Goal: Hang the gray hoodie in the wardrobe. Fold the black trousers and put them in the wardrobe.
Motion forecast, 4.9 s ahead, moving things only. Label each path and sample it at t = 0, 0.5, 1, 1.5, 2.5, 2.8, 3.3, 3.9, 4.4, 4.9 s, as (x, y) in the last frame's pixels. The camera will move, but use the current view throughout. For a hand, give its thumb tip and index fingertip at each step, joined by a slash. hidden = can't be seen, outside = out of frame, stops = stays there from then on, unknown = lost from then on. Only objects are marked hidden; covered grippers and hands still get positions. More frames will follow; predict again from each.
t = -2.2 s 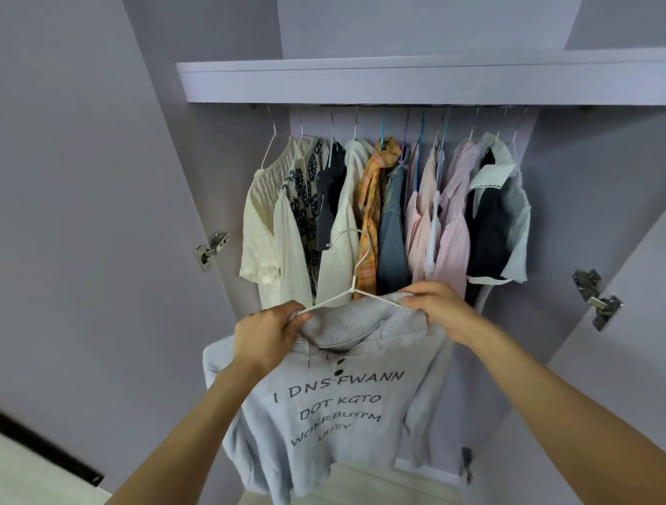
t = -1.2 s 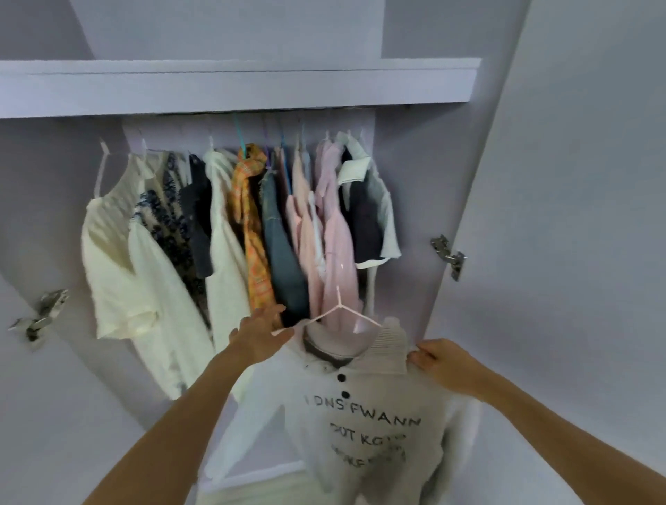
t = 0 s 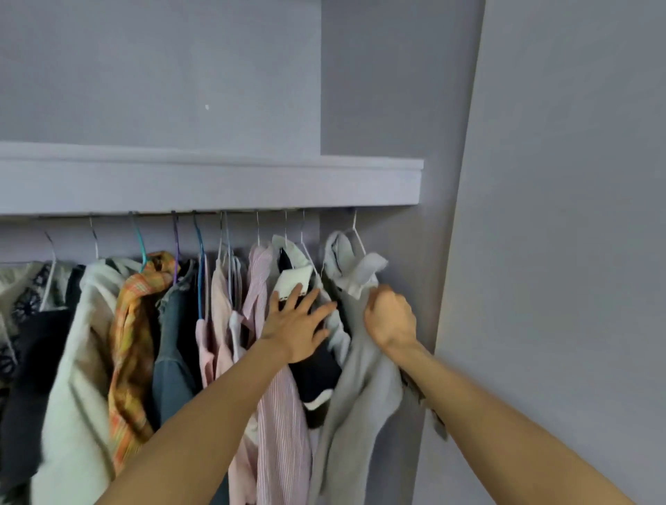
gray hoodie on a white hanger: (361, 375) (357, 375) (351, 364) hidden hidden hidden hidden hidden hidden hidden
left hand: (328, 326)/(333, 297) (313, 339)/(319, 303) (257, 457)/(259, 411) unknown
right hand: (378, 297)/(379, 300) (361, 288)/(364, 289) (340, 414)/(330, 396) unknown

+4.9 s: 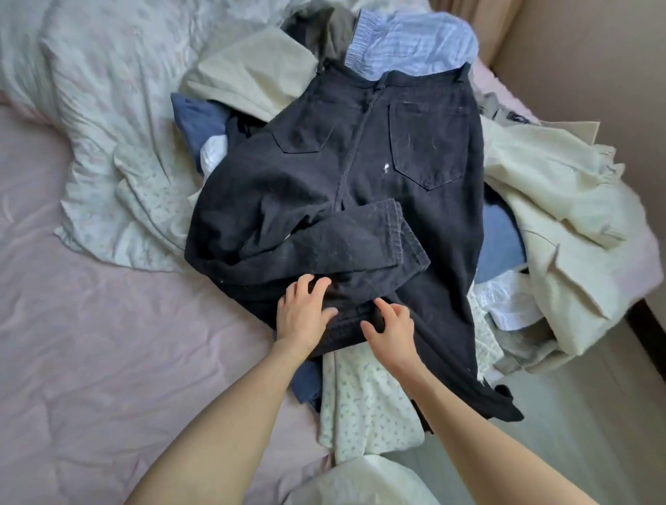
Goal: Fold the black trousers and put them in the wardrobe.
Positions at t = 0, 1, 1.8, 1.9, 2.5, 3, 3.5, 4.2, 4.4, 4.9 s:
black trousers: (343, 208) (322, 225) (352, 209) (351, 208) (335, 198) (311, 244) (319, 254) (177, 304) (118, 416) outside
left hand: (333, 304)/(324, 276) (137, 466)/(168, 417) (301, 165)/(258, 126) (301, 168)/(255, 130) (239, 189)/(237, 180) (225, 277)/(205, 275) (214, 228)/(216, 238) unknown
right hand: (362, 318)/(374, 295) (223, 407)/(230, 386) (430, 154)/(464, 136) (434, 149)/(468, 145) (402, 199)/(398, 194) (368, 209)/(383, 188) (355, 161)/(373, 168) outside unknown

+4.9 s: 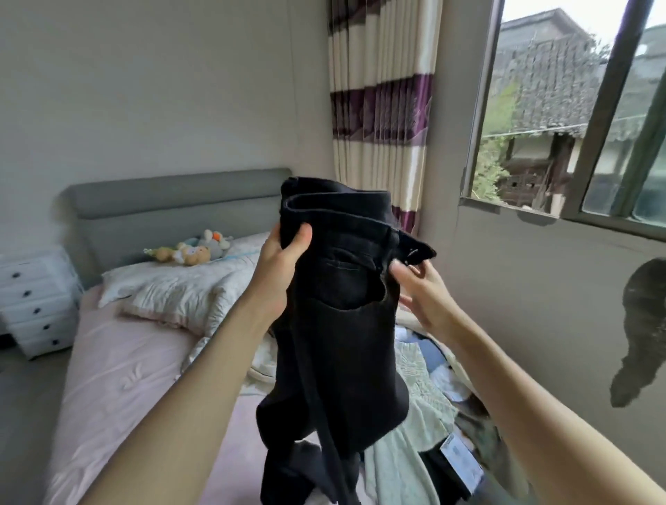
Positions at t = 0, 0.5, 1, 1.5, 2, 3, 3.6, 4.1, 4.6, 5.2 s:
black trousers: (338, 344) (95, 358) outside outside (251, 356) (199, 484) (218, 434) (181, 475) (186, 490) (236, 419)
left hand: (310, 221)/(312, 212) outside unknown
right hand: (381, 265)/(383, 250) (103, 162)/(101, 134) unknown

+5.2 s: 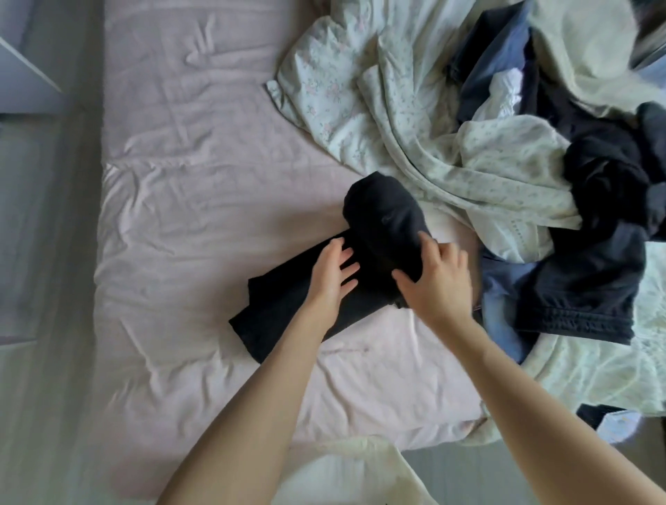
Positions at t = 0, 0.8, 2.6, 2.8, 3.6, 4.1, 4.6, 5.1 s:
black trousers: (359, 255) (328, 274) outside outside outside hidden hidden hidden
left hand: (342, 242)/(346, 239) (311, 309)/(317, 277) unknown
right hand: (397, 271)/(423, 232) (366, 266)/(374, 261) outside unknown

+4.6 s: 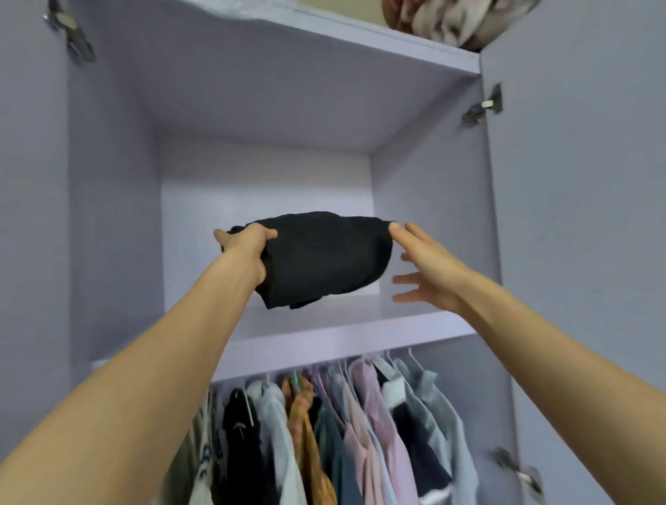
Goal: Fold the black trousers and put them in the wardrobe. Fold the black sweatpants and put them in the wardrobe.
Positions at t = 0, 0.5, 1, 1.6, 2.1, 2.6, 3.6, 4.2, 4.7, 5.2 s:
black trousers: (317, 257) (241, 301) (223, 297) (225, 292) (265, 297) hidden hidden hidden hidden hidden
left hand: (275, 237)/(224, 233) (223, 290)/(207, 284) (211, 307)/(212, 283) (207, 291)/(204, 275) (201, 350)/(192, 334) unknown
right hand: (388, 225)/(404, 222) (258, 296)/(257, 278) (254, 308)/(234, 290) (250, 286)/(245, 285) (254, 336)/(239, 330) unknown

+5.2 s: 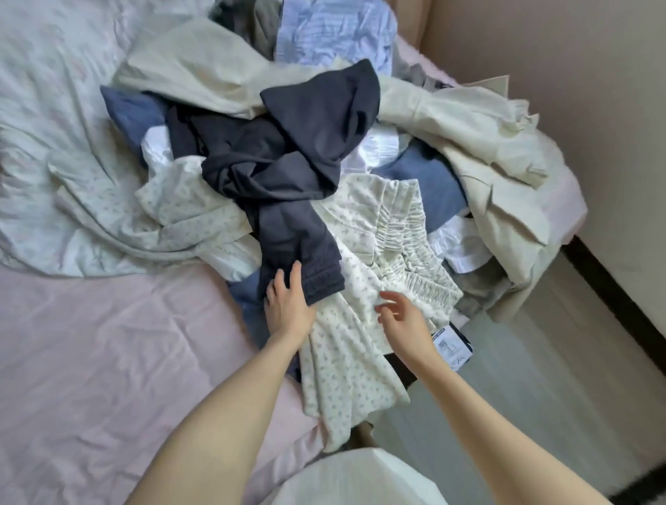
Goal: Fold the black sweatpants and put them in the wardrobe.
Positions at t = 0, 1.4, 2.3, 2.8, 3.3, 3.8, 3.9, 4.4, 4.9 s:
black sweatpants: (286, 172) outside hidden hidden hidden hidden hidden hidden hidden
left hand: (311, 298)/(294, 261) outside unknown

